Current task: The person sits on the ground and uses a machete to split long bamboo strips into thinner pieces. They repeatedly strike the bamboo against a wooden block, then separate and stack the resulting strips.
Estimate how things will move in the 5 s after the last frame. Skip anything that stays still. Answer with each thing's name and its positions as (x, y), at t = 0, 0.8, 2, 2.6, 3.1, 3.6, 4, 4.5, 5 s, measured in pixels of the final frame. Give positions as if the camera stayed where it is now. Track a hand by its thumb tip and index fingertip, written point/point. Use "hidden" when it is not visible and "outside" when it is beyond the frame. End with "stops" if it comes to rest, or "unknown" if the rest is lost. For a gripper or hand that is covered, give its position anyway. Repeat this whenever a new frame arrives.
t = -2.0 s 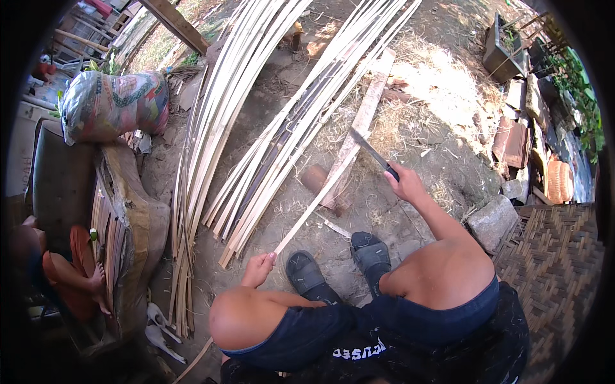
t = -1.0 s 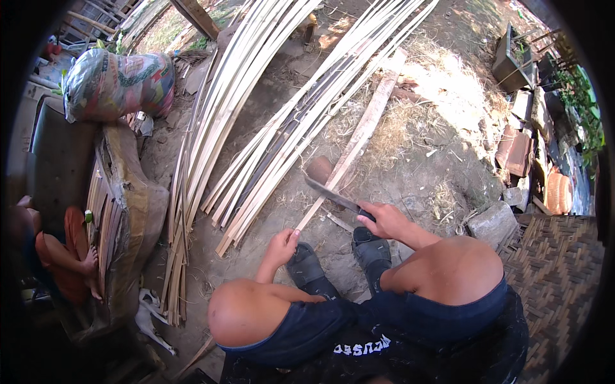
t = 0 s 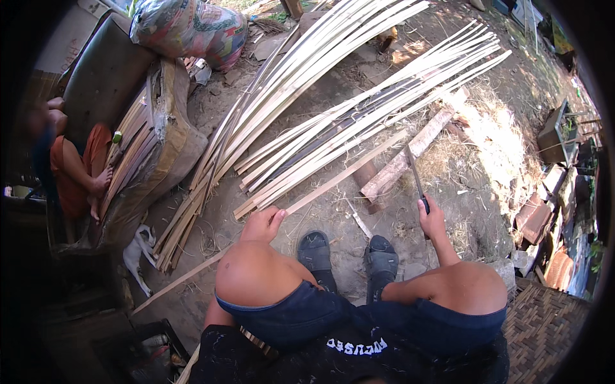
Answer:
machete with black handle: (417, 179) (420, 192) (411, 192) (406, 188) (407, 188) (409, 190) (376, 206) (367, 204) (380, 186)
long thin bamboo strip: (291, 209) (198, 252) (260, 253) stops
long pale bamboo strip: hidden hidden hidden hidden (376, 95) (353, 75) (398, 92) (436, 149) (434, 145)
left hand: (282, 214)/(277, 217) (279, 218)/(274, 222) (298, 186)/(293, 178) (287, 182)/(284, 169) (283, 185)/(282, 176) (281, 125)/(269, 117) (359, 119)/(356, 126) (418, 161)/(412, 164) (416, 159)/(416, 160)
right hand: (420, 202)/(425, 194) (421, 205)/(424, 196) (408, 216)/(418, 204) (404, 215)/(413, 203) (404, 216)/(415, 205) (406, 217)/(416, 205) (390, 234)/(396, 218) (390, 244)/(383, 244) (392, 221)/(390, 224)

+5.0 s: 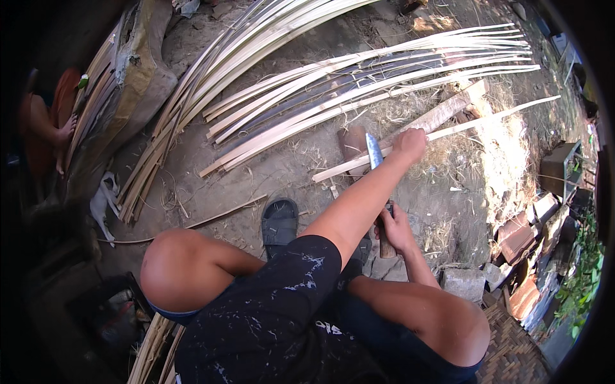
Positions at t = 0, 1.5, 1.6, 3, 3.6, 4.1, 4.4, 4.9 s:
machete with black handle: (376, 158) (370, 151) (336, 179) (386, 173) (444, 170) (394, 170) (414, 157) (343, 187)
long pale bamboo strip: (447, 132) (442, 127) (442, 126) (425, 139) (415, 138) (413, 136) (408, 137) (401, 138)
left hand: (423, 139)/(421, 140) (424, 137)/(423, 138) (423, 136)/(423, 137) (300, 180)/(302, 186) (288, 183)/(283, 190) (297, 187)/(293, 197) (298, 184)/(291, 195) (286, 185)/(285, 197)
right hand: (380, 203)/(376, 204) (356, 223)/(354, 219) (350, 230)/(349, 225) (396, 201)/(403, 191) (429, 194)/(436, 187) (395, 203)/(402, 193) (402, 190)/(411, 179) (375, 205)/(380, 194)

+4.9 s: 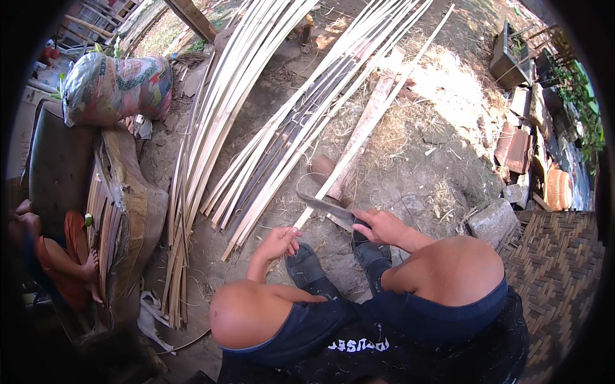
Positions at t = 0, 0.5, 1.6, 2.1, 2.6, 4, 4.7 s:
machete with black handle: (334, 210) (375, 161) (380, 165) (381, 157) (382, 161) (344, 188) (372, 157)
long pale bamboo strip: (357, 145) (354, 160) (302, 231) (307, 230) (312, 220) (331, 186) (319, 197)
left hand: (292, 234)/(297, 244) (297, 229)/(301, 242) (264, 279)/(260, 282) (262, 278)/(259, 286) (276, 275)/(271, 278) (275, 254)/(278, 265) (272, 255)/(273, 268)
right hand: (367, 209)/(367, 198) (382, 191)/(383, 180) (388, 184)/(386, 167) (391, 182)/(389, 169) (391, 184)/(393, 174) (375, 195)/(374, 183) (387, 176)/(389, 164)

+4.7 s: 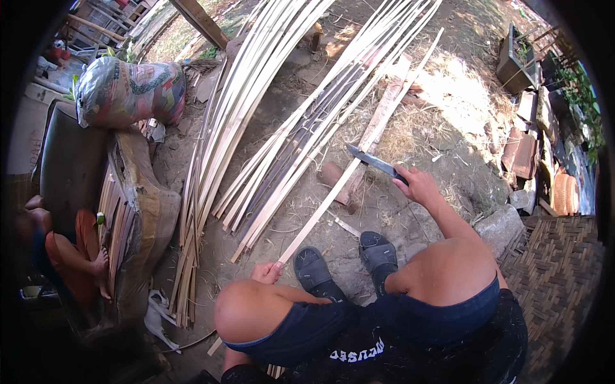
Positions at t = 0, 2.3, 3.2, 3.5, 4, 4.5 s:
machete with black handle: (378, 163) (385, 157) (387, 153) (375, 173) (382, 162) (357, 181)
long pale bamboo strip: (327, 202) (326, 207) (322, 216) (321, 218) (320, 213) (318, 213)
left hand: (279, 258)/(281, 271) (285, 258)/(286, 271) (284, 263)/(286, 273) (285, 261)/(287, 269) (303, 241)/(300, 243) (302, 235)/(303, 245)
right hand: (393, 182)/(395, 169) (391, 185)/(393, 176) (399, 178)/(401, 168) (398, 182)/(399, 172) (401, 184)/(403, 177) (372, 201)/(374, 187)

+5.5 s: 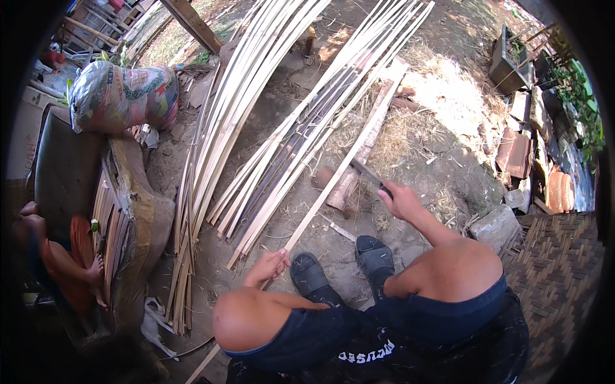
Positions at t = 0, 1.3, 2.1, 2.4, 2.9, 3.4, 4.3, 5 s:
machete with black handle: (368, 174) (372, 171) (355, 189) (366, 179) (438, 133) (381, 169) (372, 178) (331, 236)
long pale bamboo strip: (306, 223) (303, 237) (311, 233) (304, 236) (309, 233) (302, 240) (288, 248) (312, 221)
left hand: (284, 251)/(288, 267) (278, 261)/(280, 276) (298, 245)/(301, 255) (290, 252)/(292, 261) (299, 246)/(304, 258) (290, 248)/(292, 264) (280, 253)/(282, 265) (298, 241)/(295, 246)
right hand: (387, 188)/(390, 180) (381, 193)/(383, 183) (380, 198)/(381, 188) (386, 193)/(387, 183) (436, 150)/(438, 148) (386, 193)/(390, 183) (382, 206)/(383, 194) (359, 239)/(359, 228)

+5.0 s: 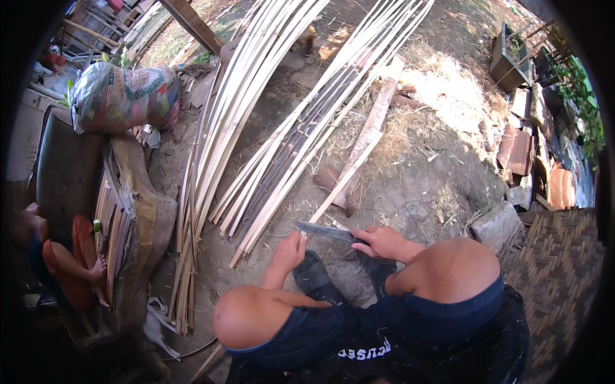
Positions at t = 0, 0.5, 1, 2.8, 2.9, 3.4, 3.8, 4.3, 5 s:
machete with black handle: (333, 233) (338, 218) (356, 189) (387, 169) (387, 169) (387, 169) (382, 172) (382, 178) (390, 166)
long pale bamboo strip: (314, 219) (307, 232) (301, 240) (325, 225) (323, 227) (321, 224) (235, 302) (211, 333) (248, 295)
left hand: (300, 239)/(297, 243) (302, 241)/(302, 253) (293, 245)/(294, 263) (318, 234)/(319, 239) (316, 236)/(317, 240) (317, 225)/(321, 231) (308, 231)/(304, 233) (235, 309)/(227, 303) (247, 190)/(244, 179)
right hand: (362, 237)/(361, 225) (371, 211)/(373, 200) (377, 208)/(378, 196) (362, 185)/(357, 185) (360, 192)/(359, 194) (359, 189)/(358, 189) (373, 186)/(371, 191) (377, 187)/(375, 193) (401, 201)/(407, 182)

